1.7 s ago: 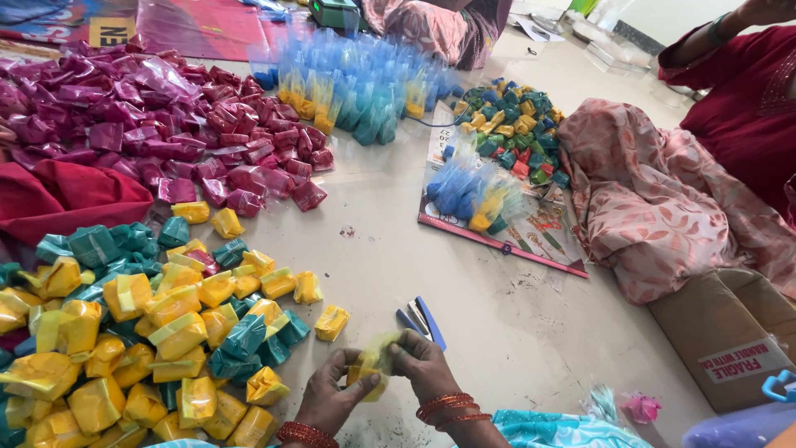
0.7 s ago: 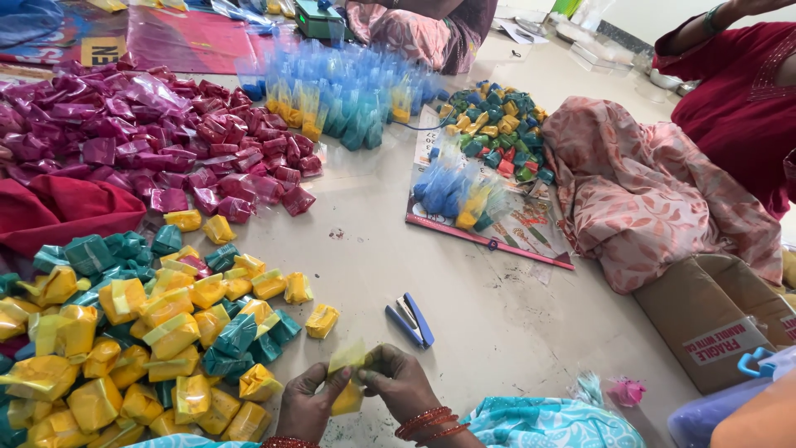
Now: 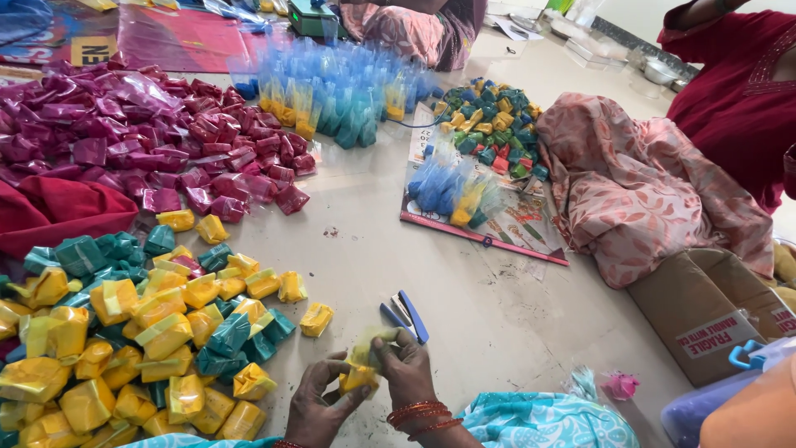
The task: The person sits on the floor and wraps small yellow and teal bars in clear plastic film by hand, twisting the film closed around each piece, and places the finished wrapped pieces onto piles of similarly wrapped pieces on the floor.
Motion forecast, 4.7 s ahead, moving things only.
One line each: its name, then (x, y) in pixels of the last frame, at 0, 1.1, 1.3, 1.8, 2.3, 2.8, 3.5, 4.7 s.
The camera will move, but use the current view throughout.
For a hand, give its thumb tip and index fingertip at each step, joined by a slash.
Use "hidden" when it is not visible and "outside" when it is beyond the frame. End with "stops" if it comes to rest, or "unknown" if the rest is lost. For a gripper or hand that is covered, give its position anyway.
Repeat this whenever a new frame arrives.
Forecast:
yellow packet in clear film: (361, 371) (349, 384) (338, 381) (345, 381) (343, 383) (333, 374) (350, 369) (358, 380)
left hand: (365, 390)/(352, 366) (345, 375)/(339, 373) (333, 369)/(323, 370) (338, 378)/(328, 370) (331, 386)/(334, 367) (324, 355)/(332, 353) (357, 381)/(340, 363) (351, 372)/(342, 363)
right hand: (378, 338)/(378, 340) (358, 354)/(360, 351) (347, 373)/(350, 366) (354, 373)/(358, 364) (353, 381)/(357, 361) (364, 379)/(347, 371) (368, 352)/(366, 347) (369, 352)/(366, 352)

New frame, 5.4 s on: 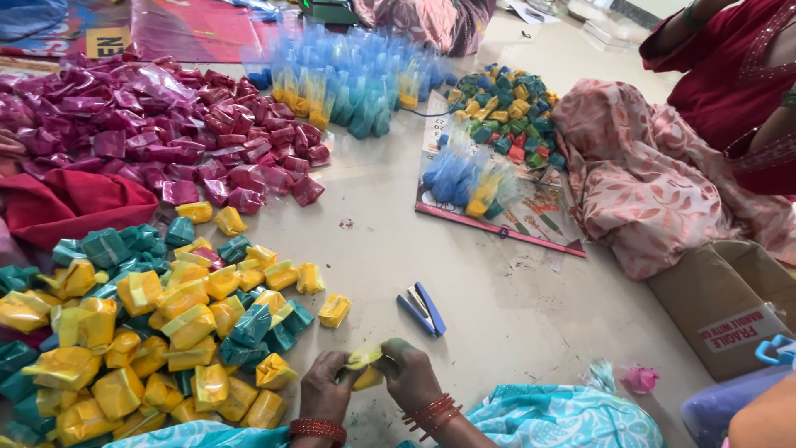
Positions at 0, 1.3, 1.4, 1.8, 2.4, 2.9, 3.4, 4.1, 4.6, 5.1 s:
yellow packet in clear film: (366, 371) (365, 376) (362, 378) (364, 375) (364, 380) stops
left hand: (361, 369)/(353, 359) (346, 373)/(349, 367) (342, 376)/(348, 369) (345, 379)/(351, 369) (346, 384)/(349, 374) (363, 377)/(353, 368) (355, 365)/(357, 358) stops
right hand: (377, 362)/(382, 356) (383, 371)/(378, 365) (380, 371)/(379, 365) (381, 374)/(380, 367) (379, 377)/(377, 371) (369, 371)/(377, 362) (379, 358)/(375, 353) (370, 366)/(367, 351) (377, 363)/(373, 360) (378, 367)/(371, 364)

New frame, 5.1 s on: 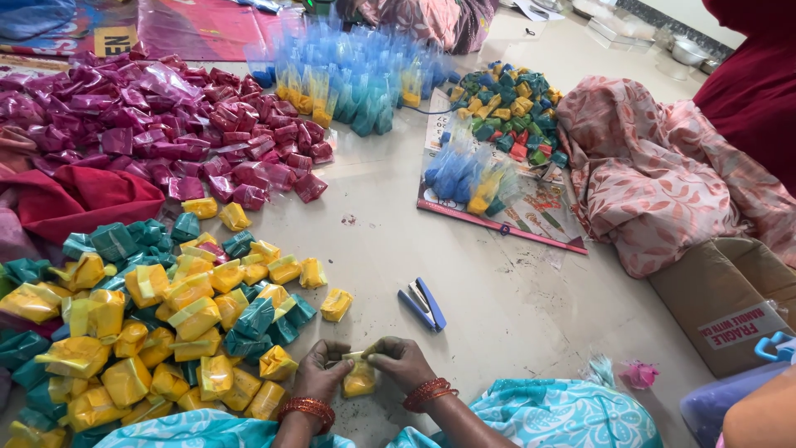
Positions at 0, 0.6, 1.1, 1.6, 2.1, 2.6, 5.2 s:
blue stapler: (423, 305) (423, 305) (423, 305) (423, 305) (402, 308) (378, 344) (468, 328)
left hand: (351, 361)/(348, 349) (342, 367)/(347, 360) (354, 369)/(349, 357) (353, 371)/(354, 363) (355, 375)/(357, 368) (356, 377)/(360, 362) unknown
right hand: (375, 359)/(367, 357) (371, 360)/(374, 357) (374, 362)/(368, 354) (369, 370)/(367, 363) (393, 326)/(414, 309) (372, 362)/(373, 334) unknown

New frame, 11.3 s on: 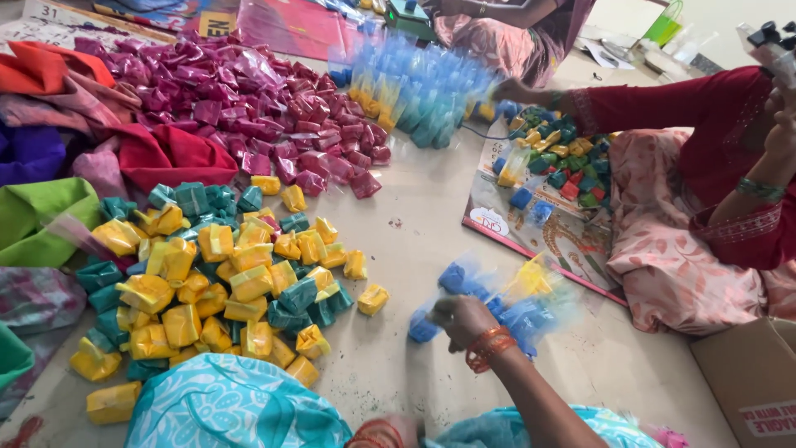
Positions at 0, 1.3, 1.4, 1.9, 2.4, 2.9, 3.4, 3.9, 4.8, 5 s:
blue packet in clear film: (424, 325) (415, 323) (433, 294) (408, 333) (384, 355) (395, 359) (382, 364) (390, 353) (424, 323) (414, 339)
left hand: (393, 411)/(397, 419) (345, 351)/(357, 353) (347, 349)/(359, 352) (354, 346)/(368, 350) (348, 335)/(378, 332) (328, 345)/(348, 344) (342, 340)/(371, 348) (363, 338)/(383, 325) (368, 364)/(369, 345) (365, 357)/(366, 345)
right hand: (428, 323)/(437, 324) (438, 312)/(428, 307) (456, 298)/(446, 290) (434, 323)/(425, 322) (414, 346)/(413, 344) (423, 364)/(419, 342) (416, 351)/(413, 352) (416, 334)/(413, 344) (428, 320)/(429, 306) (420, 329)/(425, 325)

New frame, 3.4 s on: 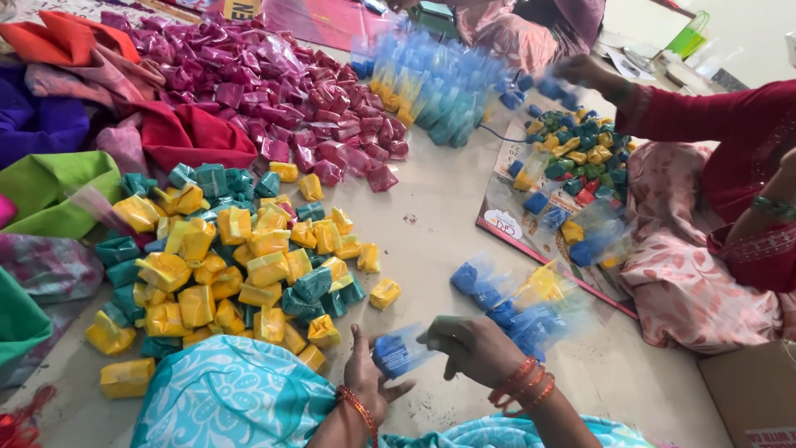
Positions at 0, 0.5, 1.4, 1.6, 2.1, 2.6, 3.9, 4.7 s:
blue packet in clear film: (396, 353) (405, 344) (442, 315) (429, 331) (402, 345) (405, 350) (404, 350) (425, 325)
left hand: (354, 327)/(383, 338) (378, 327)/(398, 315) (378, 353)/(380, 334) (376, 346)/(377, 334) (357, 318)/(402, 323) (350, 317)/(400, 323) (351, 317)/(413, 323) (332, 327)/(371, 330)
right hand: (433, 343)/(429, 343) (434, 326)/(429, 336) (447, 313)/(448, 299) (435, 322)/(440, 318) (432, 345)/(426, 342) (421, 371)/(411, 362) (439, 362)/(428, 346) (450, 311)/(440, 308)

